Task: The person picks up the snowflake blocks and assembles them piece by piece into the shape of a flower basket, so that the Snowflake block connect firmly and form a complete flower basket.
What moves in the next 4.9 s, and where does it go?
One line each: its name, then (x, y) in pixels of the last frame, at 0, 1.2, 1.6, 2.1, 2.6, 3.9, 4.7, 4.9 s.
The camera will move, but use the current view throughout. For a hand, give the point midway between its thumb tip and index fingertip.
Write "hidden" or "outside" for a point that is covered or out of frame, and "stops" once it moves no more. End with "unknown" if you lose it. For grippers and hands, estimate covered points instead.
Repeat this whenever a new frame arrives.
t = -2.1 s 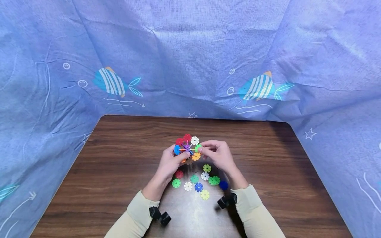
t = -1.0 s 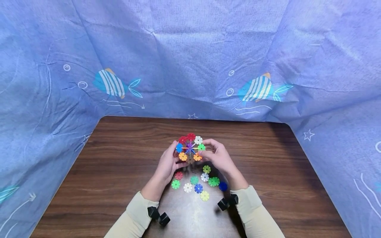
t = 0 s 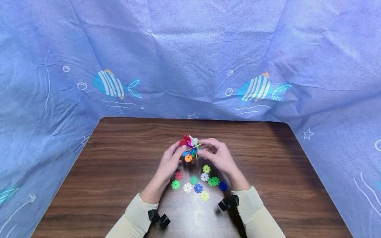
multicolored snowflake block assembly: (189, 149) (184, 154) stops
brown snowflake block: hidden hidden (218, 167) (219, 167) (212, 146) (201, 147) (199, 149) (198, 149)
left hand: (183, 144) (187, 149) (180, 146) (181, 147) (183, 149) stops
right hand: (198, 148) (191, 155) (214, 155) (220, 167) (211, 147) (202, 146) (199, 148) (199, 149)

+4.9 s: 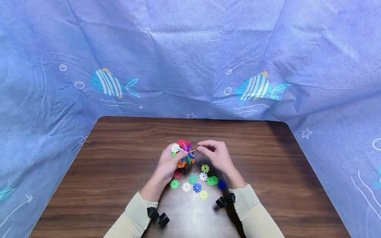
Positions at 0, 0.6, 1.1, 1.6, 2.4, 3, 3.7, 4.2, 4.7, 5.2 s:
yellow snowflake block: (205, 169) (205, 169) (205, 169) (205, 166) (199, 144) (197, 149) (196, 150) (195, 152) (198, 147) (197, 147)
left hand: (184, 149) (178, 143) (178, 144) (179, 144) (181, 148) (183, 148) (184, 149) (185, 149) (179, 144) (179, 143)
right hand: (198, 148) (204, 153) (204, 170) (205, 166) (200, 143) (197, 147) (197, 149) (195, 151) (199, 146) (198, 146)

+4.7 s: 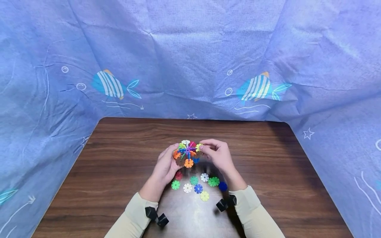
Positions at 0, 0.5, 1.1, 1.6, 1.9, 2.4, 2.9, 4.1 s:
multicolored snowflake block assembly: (188, 153) (186, 148) (184, 150) (181, 148) (181, 148) (183, 149) (186, 151) (188, 152)
yellow snowflake block: (199, 147) (197, 148) (193, 148) (190, 147) (190, 147) (193, 151) (196, 154) (198, 158)
brown snowflake block: (194, 170) (194, 170) (194, 170) (194, 170) (194, 169) (195, 166) (201, 142) (199, 148)
left hand: (180, 145) (180, 143) (176, 143) (173, 141) (173, 141) (176, 142) (181, 145) (184, 147)
right hand: (200, 146) (199, 147) (202, 154) (195, 168) (193, 169) (195, 168) (203, 143) (198, 147)

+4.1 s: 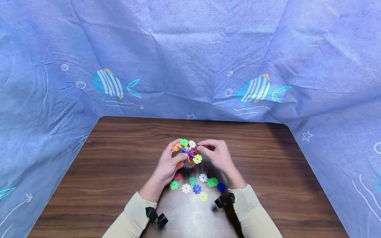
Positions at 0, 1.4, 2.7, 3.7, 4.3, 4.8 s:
yellow snowflake block: (197, 159) (184, 156) (184, 155) (186, 157) (189, 159) (189, 159)
brown snowflake block: (198, 149) (190, 155) (191, 154) hidden hidden hidden
white snowflake block: (203, 178) (203, 178) (204, 174) (199, 146) stops
right hand: (198, 148) (199, 151) (204, 175) (203, 146) (201, 147) (200, 147)

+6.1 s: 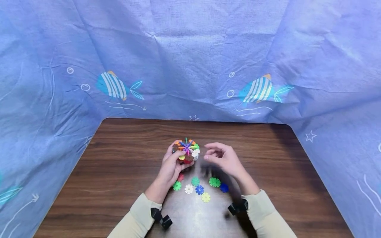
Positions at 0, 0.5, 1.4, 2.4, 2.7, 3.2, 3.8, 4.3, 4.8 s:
yellow snowflake block: (182, 157) (179, 156) (180, 156) (182, 158) (184, 159) (180, 155) (176, 150) (178, 148) (174, 146)
green snowflake block: (216, 182) (216, 182) (211, 156) (201, 147) (201, 147) (202, 150) (202, 147) (198, 147) (196, 147)
right hand: (204, 154) (214, 179) (212, 160) (204, 146) (204, 146) (204, 149) (203, 147) (201, 148) (207, 152)

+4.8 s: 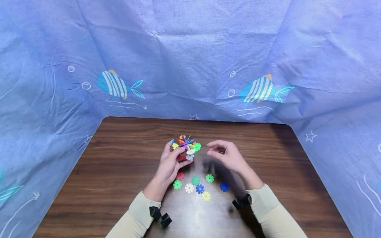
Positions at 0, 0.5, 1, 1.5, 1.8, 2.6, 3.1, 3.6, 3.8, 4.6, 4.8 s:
yellow snowflake block: (175, 145) (174, 146) (174, 145) (175, 147) (176, 147) (177, 147) (180, 149) (182, 152) (181, 152) (180, 141) (179, 140)
green snowflake block: (197, 147) (195, 149) (196, 150) (197, 151) (198, 151) (199, 153) (201, 154) (202, 156) (201, 157) (197, 155) (197, 154)
dark brown snowflake block: (215, 173) (215, 173) (216, 170) (213, 159) (207, 144) (203, 142) (203, 144) (203, 147) (202, 147) (200, 143) (200, 142)
left hand: (180, 143) (179, 145) (180, 145) (181, 145) (182, 146) (184, 146) (186, 147) (188, 149) (187, 149) (183, 144) (182, 143)
right hand: (207, 151) (214, 171) (214, 174) (214, 160) (208, 146) (206, 143) (205, 144) (205, 147) (204, 148) (202, 144) (202, 144)

